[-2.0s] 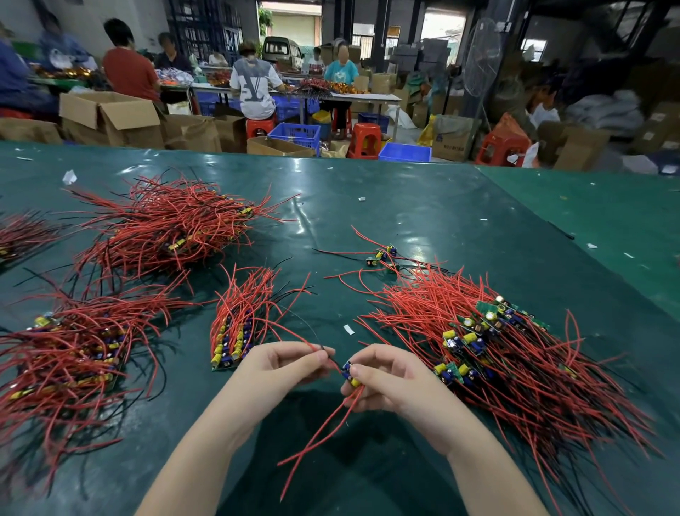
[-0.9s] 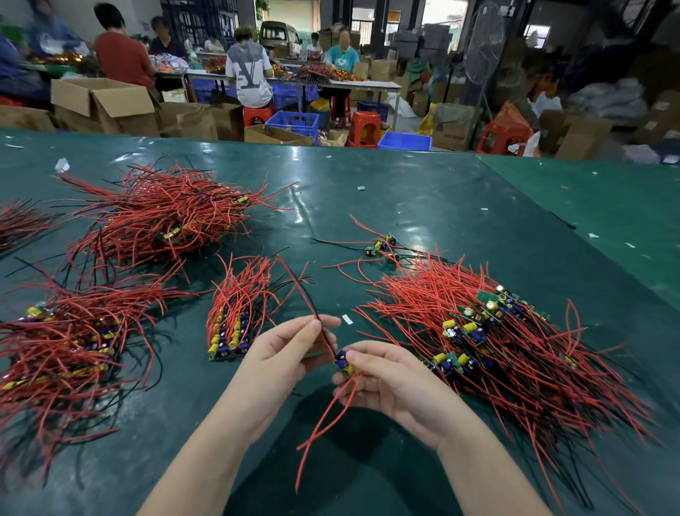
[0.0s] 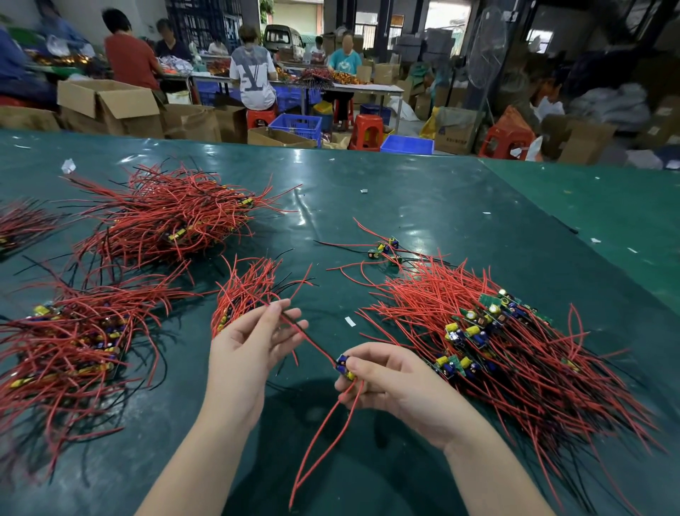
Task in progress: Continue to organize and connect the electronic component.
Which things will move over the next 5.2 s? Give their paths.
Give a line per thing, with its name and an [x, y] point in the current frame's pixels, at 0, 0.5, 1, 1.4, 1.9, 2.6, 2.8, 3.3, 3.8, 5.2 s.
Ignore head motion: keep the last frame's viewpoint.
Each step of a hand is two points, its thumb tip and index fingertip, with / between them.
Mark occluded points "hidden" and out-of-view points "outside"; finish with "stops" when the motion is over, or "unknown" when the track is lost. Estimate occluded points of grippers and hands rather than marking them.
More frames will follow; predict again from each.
small circuit board with red and black wires: [344, 367] [338, 380] [358, 340] [355, 339] [348, 337] [346, 328] [347, 329] [345, 336] [347, 337] [350, 348]
left hand: [278, 309]/[290, 305] [267, 309]/[282, 304] [341, 363]/[345, 341] [344, 349]/[342, 330] [330, 334]/[340, 327] [323, 329]/[334, 319] [328, 332]/[337, 321] [340, 345]/[341, 327] [337, 338]/[341, 329] [348, 353]/[345, 329]
right hand: [346, 363]/[337, 368] [333, 379]/[331, 379] [365, 348]/[352, 329] [345, 357]/[361, 334] [350, 352]/[347, 337] [363, 335]/[350, 323] [367, 334]/[354, 325] [361, 339]/[360, 329] [362, 340]/[360, 335] [369, 341]/[368, 338]

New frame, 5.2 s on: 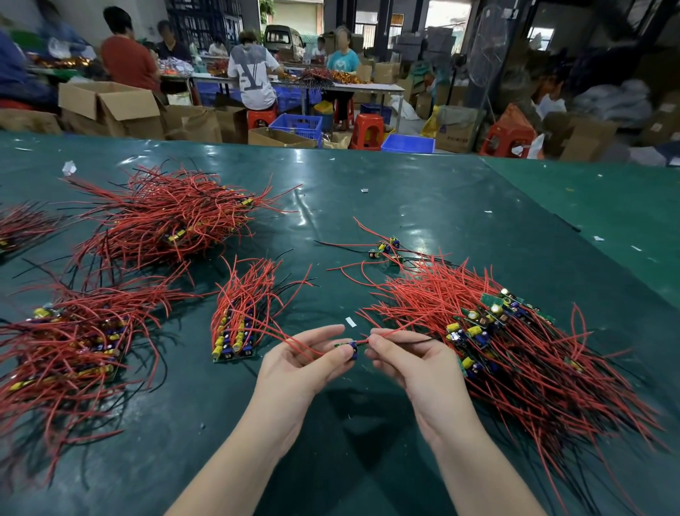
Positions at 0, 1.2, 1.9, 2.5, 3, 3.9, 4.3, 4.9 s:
small circuit board with red and black wires: [350, 349] [346, 336] [355, 338] [355, 333] [356, 334] [356, 339] [358, 335] [360, 333]
left hand: [348, 354]/[345, 330] [333, 339]/[347, 330] [329, 340]/[338, 334] [323, 331]/[327, 322] [319, 326]/[321, 313] [278, 310]/[284, 305] [266, 306]/[273, 300] [253, 302]/[269, 300]
right hand: [369, 341]/[368, 338] [352, 351]/[345, 336] [347, 353]/[353, 330] [356, 345]/[354, 330] [358, 343]/[356, 330] [357, 346]/[356, 337] [362, 341]/[359, 334] [364, 337]/[364, 331]

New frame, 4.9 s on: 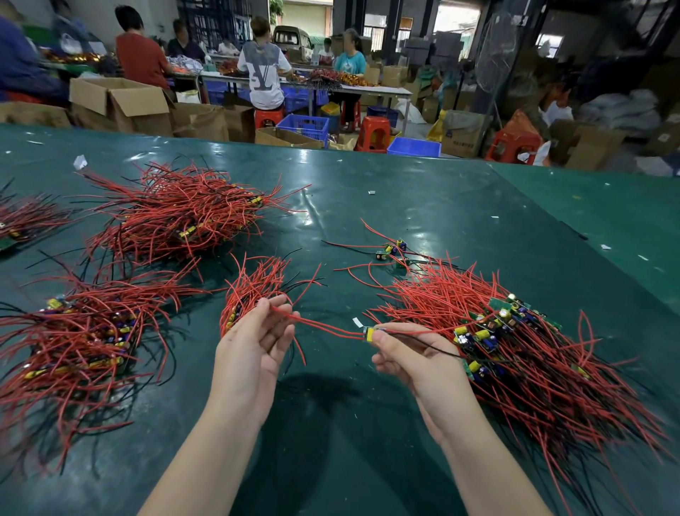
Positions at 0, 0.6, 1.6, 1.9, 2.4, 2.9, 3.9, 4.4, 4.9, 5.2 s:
small circuit board with red and black wires: [371, 334] [371, 334] [360, 344] [365, 338] [369, 333] [376, 328] [370, 329] [363, 335] [384, 323] [360, 337]
left hand: [264, 301]/[281, 299] [333, 332]/[340, 322] [334, 335]/[338, 328] [323, 322]/[337, 313] [338, 335]/[347, 329] [333, 329]/[344, 324] [315, 319]/[328, 315] [280, 306]/[293, 302] [312, 311]/[333, 315] [358, 348]/[369, 338]
right hand: [376, 339]/[375, 332] [375, 338]/[372, 333] [358, 350]/[361, 343] [365, 344]/[368, 336] [370, 338]/[371, 333] [383, 334]/[378, 325] [372, 336]/[373, 322] [361, 343]/[368, 334] [389, 329]/[388, 321] [362, 346]/[363, 339]

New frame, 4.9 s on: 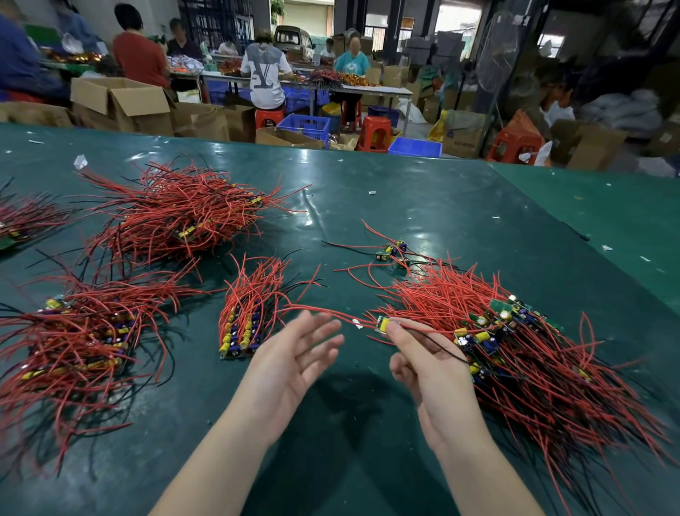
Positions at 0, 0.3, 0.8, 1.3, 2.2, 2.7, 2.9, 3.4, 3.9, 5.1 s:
small circuit board with red and black wires: [384, 325] [360, 339] [350, 339] [352, 339] [364, 345] [362, 345] [361, 349] [353, 341] [352, 339] [335, 332]
left hand: [312, 313]/[333, 317] [358, 350]/[368, 340] [349, 343]/[356, 334] [352, 349]/[354, 337] [368, 358]/[368, 340] [361, 355]/[368, 343] [368, 358]/[368, 343] [353, 351]/[357, 339] [349, 347]/[355, 338] [333, 329]/[342, 325]
right hand: [389, 331]/[388, 323] [362, 348]/[363, 341] [374, 342]/[365, 336] [374, 343]/[370, 336] [382, 337]/[370, 331] [382, 340]/[378, 330] [380, 345]/[380, 338] [391, 347]/[389, 336] [390, 348]/[386, 343] [413, 319]/[400, 316]

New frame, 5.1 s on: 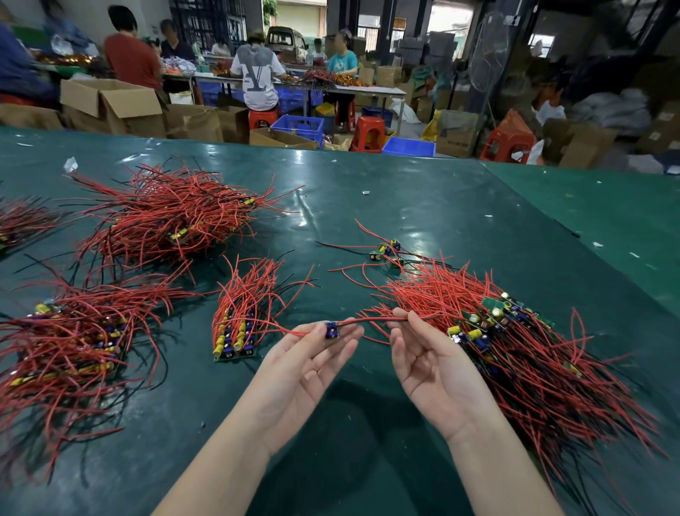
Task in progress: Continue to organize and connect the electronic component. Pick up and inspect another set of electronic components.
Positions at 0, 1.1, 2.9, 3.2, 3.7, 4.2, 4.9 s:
small circuit board with red and black wires: [328, 331] [341, 336] hidden hidden hidden hidden hidden
panel of joined circuit boards with red wires: [240, 319] [240, 319] [247, 306] [249, 309] [264, 322] [308, 321] [354, 330]
left hand: [325, 327]/[335, 323] [340, 334]/[343, 328] [244, 324]/[231, 301] [243, 330]/[230, 308] [250, 321]/[237, 312] [281, 311]/[280, 300] [309, 325]/[320, 309]
right hand: [405, 316]/[392, 313] [450, 300]/[433, 296] [471, 307]/[472, 290] [433, 313]/[428, 300] [389, 333]/[375, 330] [356, 349]/[341, 362] [365, 345]/[357, 334]

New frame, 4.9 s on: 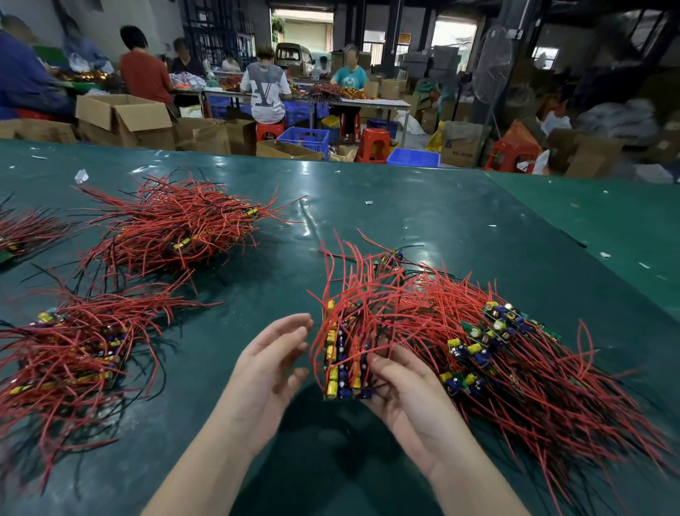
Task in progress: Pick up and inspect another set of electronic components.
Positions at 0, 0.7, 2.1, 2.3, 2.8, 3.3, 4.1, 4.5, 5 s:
panel of joined circuit boards with red wires: [351, 343] [341, 359] [346, 369] [345, 372] [344, 378] [343, 380] [349, 368] [351, 372] [350, 376]
left hand: [306, 337]/[317, 321] [328, 368]/[327, 352] [332, 377]/[337, 370] [339, 378]/[342, 374] [336, 383]/[341, 383] [334, 386]/[339, 385] [329, 371]/[346, 377] [332, 379]/[343, 383] [336, 383]/[344, 385]
right hand: [363, 359]/[355, 347] [358, 363]/[351, 353] [354, 380]/[361, 364] [353, 379]/[356, 374] [356, 382]/[355, 383] [351, 390]/[372, 383] [360, 371]/[362, 375] [356, 383]/[351, 372] [354, 386]/[354, 379]

